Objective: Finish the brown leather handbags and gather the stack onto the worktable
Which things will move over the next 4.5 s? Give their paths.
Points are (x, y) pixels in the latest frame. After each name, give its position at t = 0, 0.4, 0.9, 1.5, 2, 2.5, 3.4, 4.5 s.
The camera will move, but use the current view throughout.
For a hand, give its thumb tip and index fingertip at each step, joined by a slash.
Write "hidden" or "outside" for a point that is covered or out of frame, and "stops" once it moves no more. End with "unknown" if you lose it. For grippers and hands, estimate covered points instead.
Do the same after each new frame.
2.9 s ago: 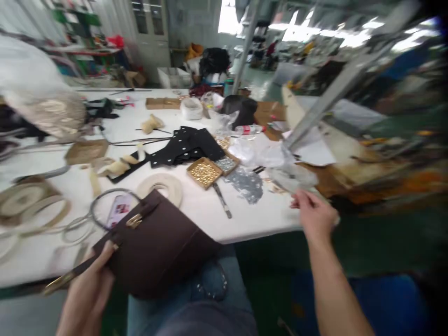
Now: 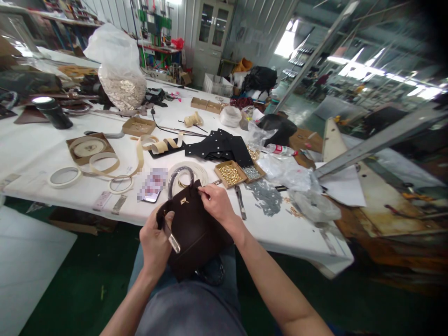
brown leather handbag with beige lining: (194, 231) (195, 234) (188, 227) (187, 225) (180, 228) (171, 228) (200, 236) (213, 329)
left hand: (172, 212)/(170, 204) (177, 215)/(175, 206) (163, 211)/(162, 205) (166, 212)/(164, 205) (158, 212)/(158, 204) (145, 211)/(150, 205) (30, 282)/(176, 225) unknown
right hand: (202, 192)/(197, 192) (200, 192)/(196, 195) (205, 190)/(219, 179) (200, 189)/(199, 192) (196, 191)/(196, 191) (190, 201)/(203, 183) (172, 244)/(198, 215) (280, 201)/(263, 182)

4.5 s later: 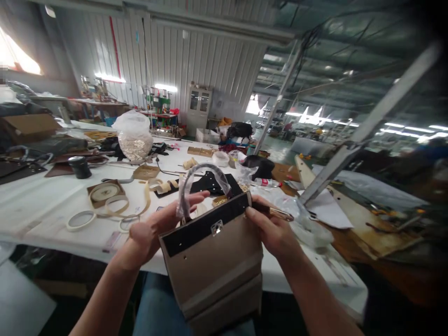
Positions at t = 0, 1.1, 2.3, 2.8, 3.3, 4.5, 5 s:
brown leather handbag with beige lining: (218, 273) (203, 253) (196, 247) hidden hidden (191, 243) (189, 241)
left hand: (136, 223)/(200, 203) (181, 208)/(171, 203) (180, 210)/(174, 203) unknown
right hand: (247, 209)/(240, 202) (203, 203)/(202, 202) (207, 206)/(212, 204) (228, 208)/(229, 209) (258, 233)/(254, 231) (174, 211)/(171, 207) (174, 209)/(171, 207)

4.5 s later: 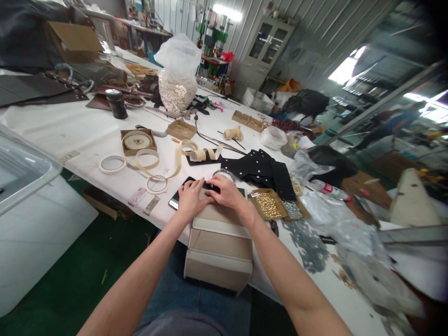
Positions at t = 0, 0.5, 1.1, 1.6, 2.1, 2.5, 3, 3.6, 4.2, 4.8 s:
brown leather handbag with beige lining: (221, 238) (219, 235) (219, 237) (218, 237) (219, 238) (220, 240) (219, 238) (218, 237) (218, 236) (219, 227)
left hand: (211, 196)/(206, 179) (203, 188)/(205, 181) (203, 188)/(204, 180) (202, 186)/(205, 181) (203, 187)/(205, 181) stops

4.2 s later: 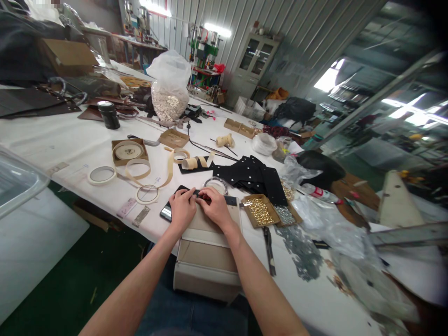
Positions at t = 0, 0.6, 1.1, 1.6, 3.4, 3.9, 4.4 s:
brown leather handbag with beige lining: (208, 246) (209, 236) (232, 211) (214, 225) (212, 236) (214, 237) (215, 239)

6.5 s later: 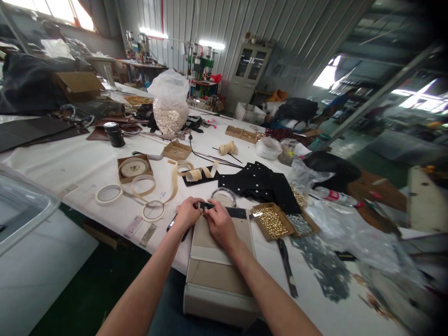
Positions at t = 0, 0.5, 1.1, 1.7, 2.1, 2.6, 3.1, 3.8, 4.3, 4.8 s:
brown leather handbag with beige lining: (220, 263) (221, 263) (222, 262) (224, 265) (226, 266) (222, 263) (216, 263) (209, 252) (211, 255) (209, 259)
flat dark metal tool: (287, 267) (287, 267) (287, 267) (287, 267) (293, 269) (303, 274) (228, 207) (210, 200) stops
right hand: (209, 214)/(205, 216) (207, 213)/(204, 214) (208, 214)/(205, 215) (209, 212)/(209, 217) (271, 229)/(272, 226) (300, 249)/(304, 249) (228, 188)/(226, 207) (201, 181)/(206, 198) (206, 180)/(209, 194) (207, 178)/(211, 198)

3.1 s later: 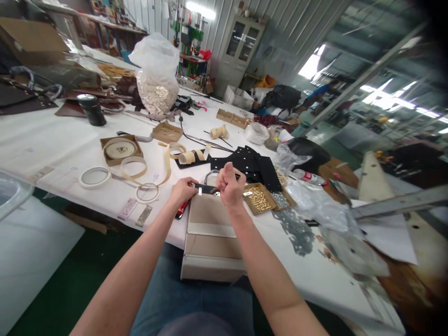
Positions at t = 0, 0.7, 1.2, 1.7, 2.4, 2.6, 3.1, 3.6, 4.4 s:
brown leather handbag with beige lining: (212, 235) (205, 226) (207, 229) (206, 232) (204, 229) (206, 228) (203, 233) stops
flat dark metal tool: (225, 184) (199, 175) (203, 176) (203, 178) (201, 184) (201, 183) (197, 180) (199, 181) (196, 177)
right hand: (230, 164)/(225, 183) (200, 160)/(203, 178) (205, 158)/(206, 173) (206, 157)/(209, 177) (203, 152)/(207, 167) (204, 152)/(209, 168) (200, 162)/(202, 180) (205, 154)/(208, 172) (194, 158)/(199, 174)

